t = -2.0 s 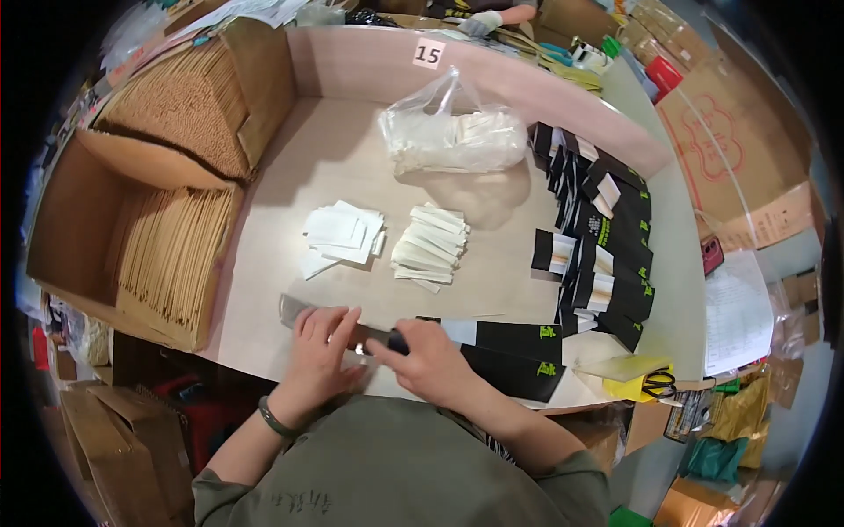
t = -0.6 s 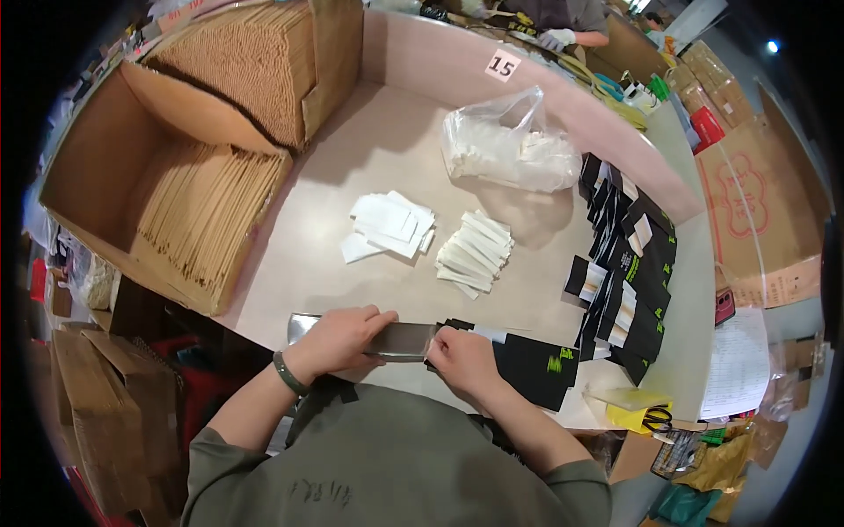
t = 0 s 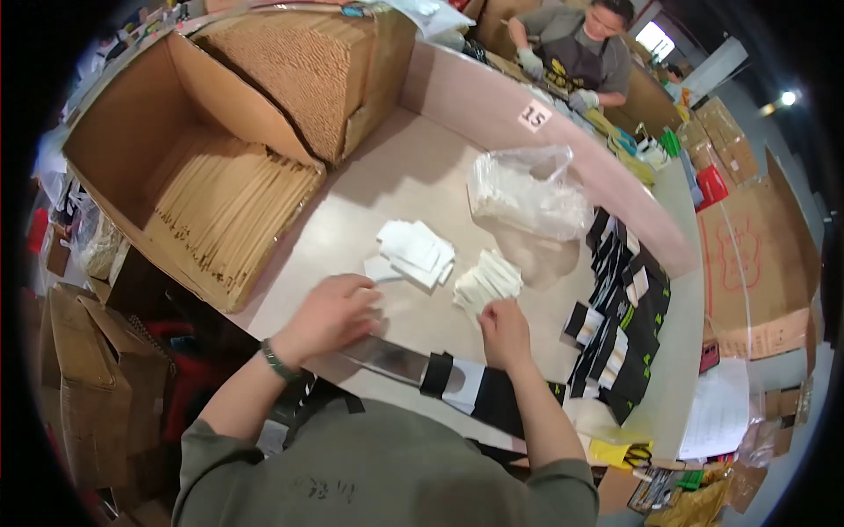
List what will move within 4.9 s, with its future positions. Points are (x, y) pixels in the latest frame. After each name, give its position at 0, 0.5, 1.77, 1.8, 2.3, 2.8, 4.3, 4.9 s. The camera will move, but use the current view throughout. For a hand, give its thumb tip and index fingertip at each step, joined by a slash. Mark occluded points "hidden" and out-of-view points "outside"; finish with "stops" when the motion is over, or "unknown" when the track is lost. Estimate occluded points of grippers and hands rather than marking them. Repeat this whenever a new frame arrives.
shiny metal loading chute: (393, 360) (393, 360) (393, 360) (393, 360) (397, 332) (407, 348) (372, 350) (372, 350)
black chopstick sleeve with green logo: (488, 395) (488, 395) (483, 395) (484, 395) (620, 332) hidden hidden hidden
black chopstick sleeve with green logo: hidden hidden hidden hidden (485, 396) (507, 386) (496, 381) (485, 388)
pair of wooden chopsticks: hidden hidden hidden hidden hidden hidden (233, 183) (402, 360)
left hand: (364, 326)/(370, 295) (236, 257)/(234, 262) (382, 342)/(383, 326) (399, 355)/(401, 336) (378, 370)/(369, 343) (383, 377)/(383, 353) (217, 235)/(215, 229) (380, 355)/(383, 350)
right hand: (482, 320)/(486, 320) (426, 246)/(428, 246) (425, 388)/(439, 374) (425, 388)/(438, 374) (540, 331)/(551, 327) (437, 382)/(458, 386) (401, 369)/(407, 366) (415, 392)/(431, 382)

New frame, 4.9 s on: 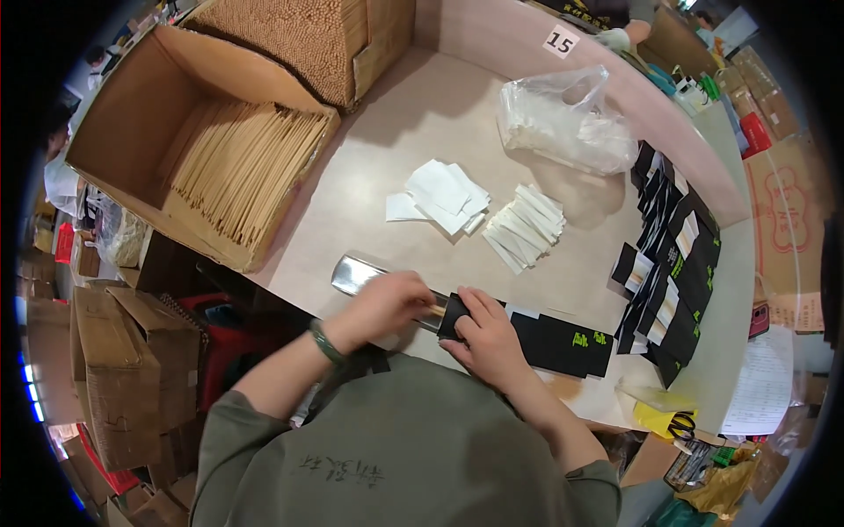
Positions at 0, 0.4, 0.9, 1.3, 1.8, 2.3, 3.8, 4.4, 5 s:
shiny metal loading chute: (398, 296) (411, 280) (485, 356) (421, 307) (421, 309) (421, 309) (426, 292) (505, 361) (430, 313)
black chopstick sleeve with green logo: hidden hidden (549, 336) (548, 342) (525, 334) (525, 334) (530, 342) hidden hidden
left hand: (412, 305)/(414, 299) (438, 325)/(445, 279) (448, 379)/(464, 352) (413, 326)/(414, 283) (342, 245)/(343, 210) (248, 211)/(247, 215) (424, 316)/(430, 268) (461, 383)/(483, 357) (410, 342)/(426, 294)
right hand: (450, 344)/(466, 333) (464, 335)/(465, 309) (507, 347)/(519, 324) (479, 320)/(491, 330) (521, 243)/(525, 244) (452, 204)/(458, 207) (454, 340)/(463, 321) (487, 351)/(500, 319) (469, 319)/(476, 322)

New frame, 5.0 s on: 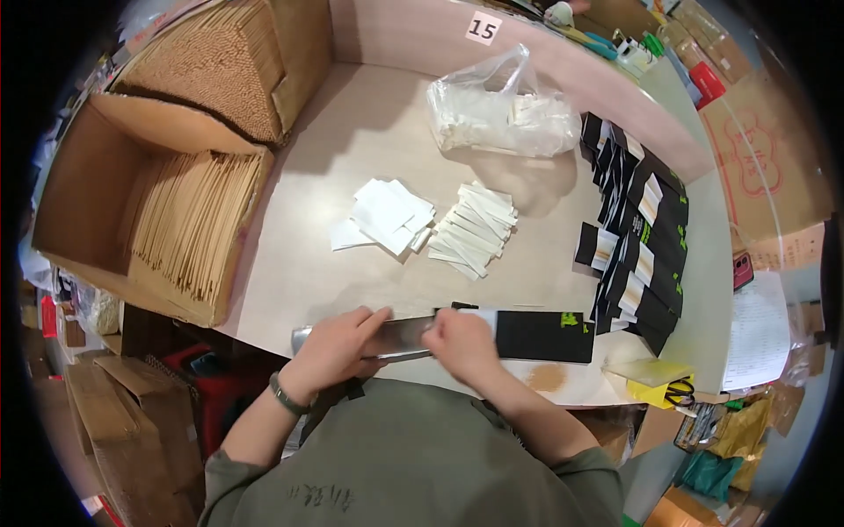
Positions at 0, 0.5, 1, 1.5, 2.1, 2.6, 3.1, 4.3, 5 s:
shiny metal loading chute: (382, 339) (329, 329) (329, 329) (329, 329) (329, 329) (370, 304) (396, 310) (369, 322) (369, 322)
black chopstick sleeve with green logo: (512, 335) (487, 332) (487, 332) (487, 332) (487, 339) (635, 259) hidden hidden hidden
black chopstick sleeve with green logo: hidden hidden hidden hidden hidden (494, 337) (527, 339) (484, 337) (484, 337)
pair of wooden chopsticks: hidden hidden hidden (314, 308) (397, 308) hidden hidden hidden hidden
white napkin and toothpick packet: hidden hidden (386, 223) (368, 322) hidden hidden hidden hidden hidden
left hand: (380, 364)/(386, 313) (209, 266)/(203, 251) (207, 259)/(207, 265) (266, 315)/(273, 313) (394, 319)/(393, 299) (362, 352)/(354, 326) (394, 343)/(384, 313) (220, 261)/(213, 249) (211, 244)/(209, 246)
right hand: (435, 330)/(443, 331) (461, 245)/(465, 239) (400, 238)/(405, 236) (393, 339)/(404, 328) (416, 343)/(424, 321) (544, 276)/(555, 263) (449, 333)/(472, 332) (443, 245)/(450, 248) (396, 325)/(402, 323)

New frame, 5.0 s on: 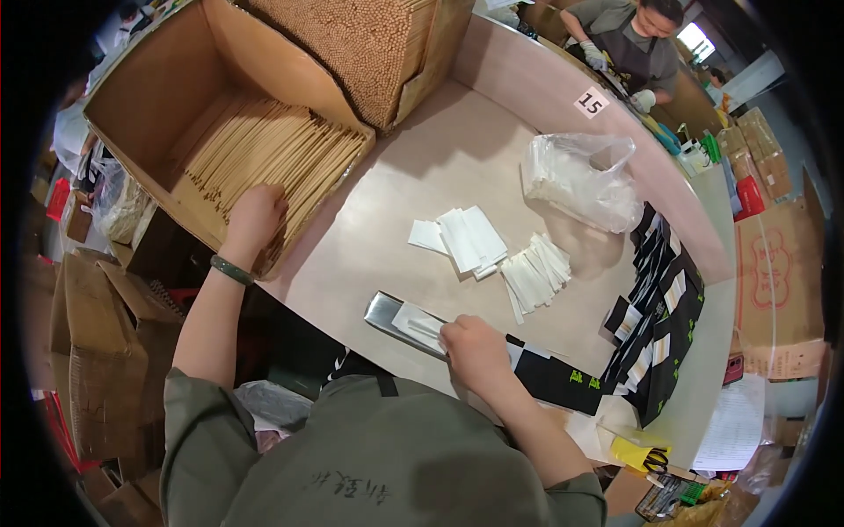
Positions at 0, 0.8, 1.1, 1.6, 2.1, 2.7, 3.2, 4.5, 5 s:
shiny metal loading chute: (425, 331) (425, 331) (425, 331) (432, 336) (509, 395) (437, 344) (432, 333) (432, 333) (434, 313)
black chopstick sleeve with green logo: (530, 370) (534, 375) (527, 376) (543, 384) hidden hidden hidden hidden hidden
black chopstick sleeve with green logo: hidden hidden hidden hidden (552, 378) (537, 374) (531, 371) (536, 374) (538, 382)
pair of wooden chopsticks: hidden (409, 319) (444, 336) hidden hidden hidden hidden hidden hidden
left hand: (279, 200)/(276, 201) (345, 301)/(352, 301) (422, 337)/(428, 329) (416, 343)/(435, 306) (472, 409)/(483, 382) (422, 367)/(446, 324) (331, 223)/(324, 198) (350, 300)/(352, 294) (469, 365)/(476, 329)
right hand: (441, 339)/(447, 339) (457, 370)/(475, 362) (447, 369)/(466, 359) (450, 367)/(449, 351) (487, 386)/(501, 363) (471, 350)/(481, 358) (521, 293)/(524, 292) (466, 376)/(485, 368) (473, 370)/(480, 344)

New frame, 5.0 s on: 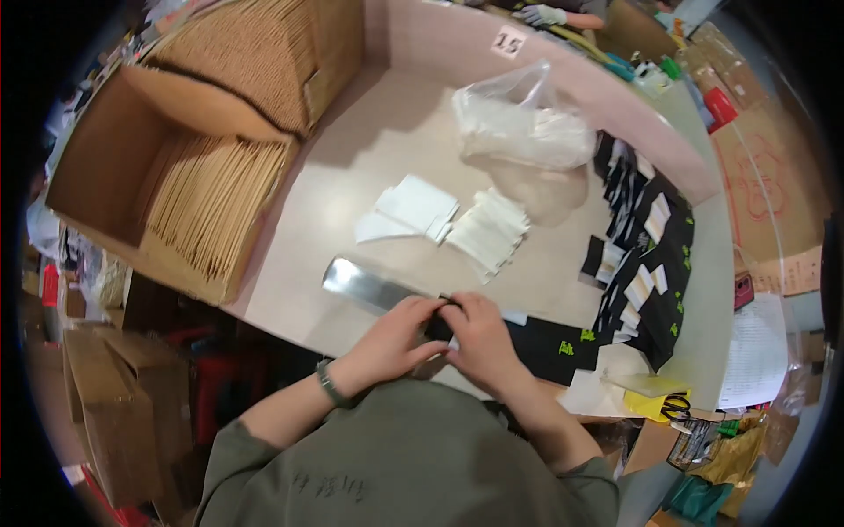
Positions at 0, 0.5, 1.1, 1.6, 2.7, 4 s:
shiny metal loading chute: (385, 296) (432, 323) (394, 329) (390, 320) (390, 320) (479, 338)
left hand: (433, 341)/(432, 303) (419, 364)/(429, 332) (383, 354)/(398, 301) (223, 229)/(216, 219) (296, 311)/(299, 308) (443, 368)/(445, 342)
right hand: (444, 345)/(442, 317) (510, 336)/(518, 325) (451, 324)/(464, 329) (497, 238)/(499, 239) (428, 344)/(441, 333) (466, 343)/(476, 320)

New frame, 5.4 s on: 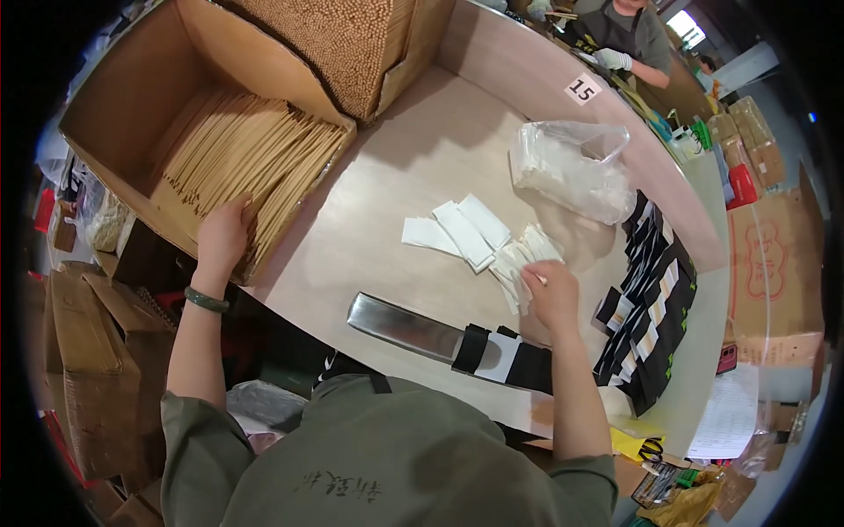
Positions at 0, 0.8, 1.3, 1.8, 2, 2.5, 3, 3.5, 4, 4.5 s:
shiny metal loading chute: (417, 332) (417, 332) (417, 332) (417, 332) (417, 332) (417, 332) (407, 331) (486, 366) (421, 341) (418, 331)
black chopstick sleeve with green logo: (524, 365) (524, 365) (524, 365) (524, 365) (524, 365) (532, 371) (579, 364) (649, 380) stops
black chopstick sleeve with green logo: hidden hidden hidden hidden hidden hidden hidden (555, 371) (537, 366) (525, 363)
pair of wooden chopsticks: hidden (369, 226) (360, 211) (364, 243) (402, 288) (431, 320) hidden hidden hidden hidden
white napkin and toothpick packet: hidden (463, 230) (463, 228) (412, 330) (406, 325) (444, 325) hidden hidden hidden hidden
left hand: (246, 210)/(246, 198) (324, 275)/(328, 266) (321, 272)/(328, 266) (311, 286)/(316, 284) (343, 297)/(343, 300) (404, 311)/(402, 300) (395, 337)/(402, 306) (461, 389)/(457, 369) (417, 365)/(441, 319) (257, 208)/(254, 200)
right hand: (524, 273)/(527, 267) (471, 259)/(477, 259) (469, 252)/(477, 255) (436, 340)/(443, 336) (422, 340)/(431, 332) (451, 366)/(471, 352) (483, 355)/(494, 351) (490, 363)/(505, 350) (472, 345)/(478, 352) (503, 280)/(510, 281)

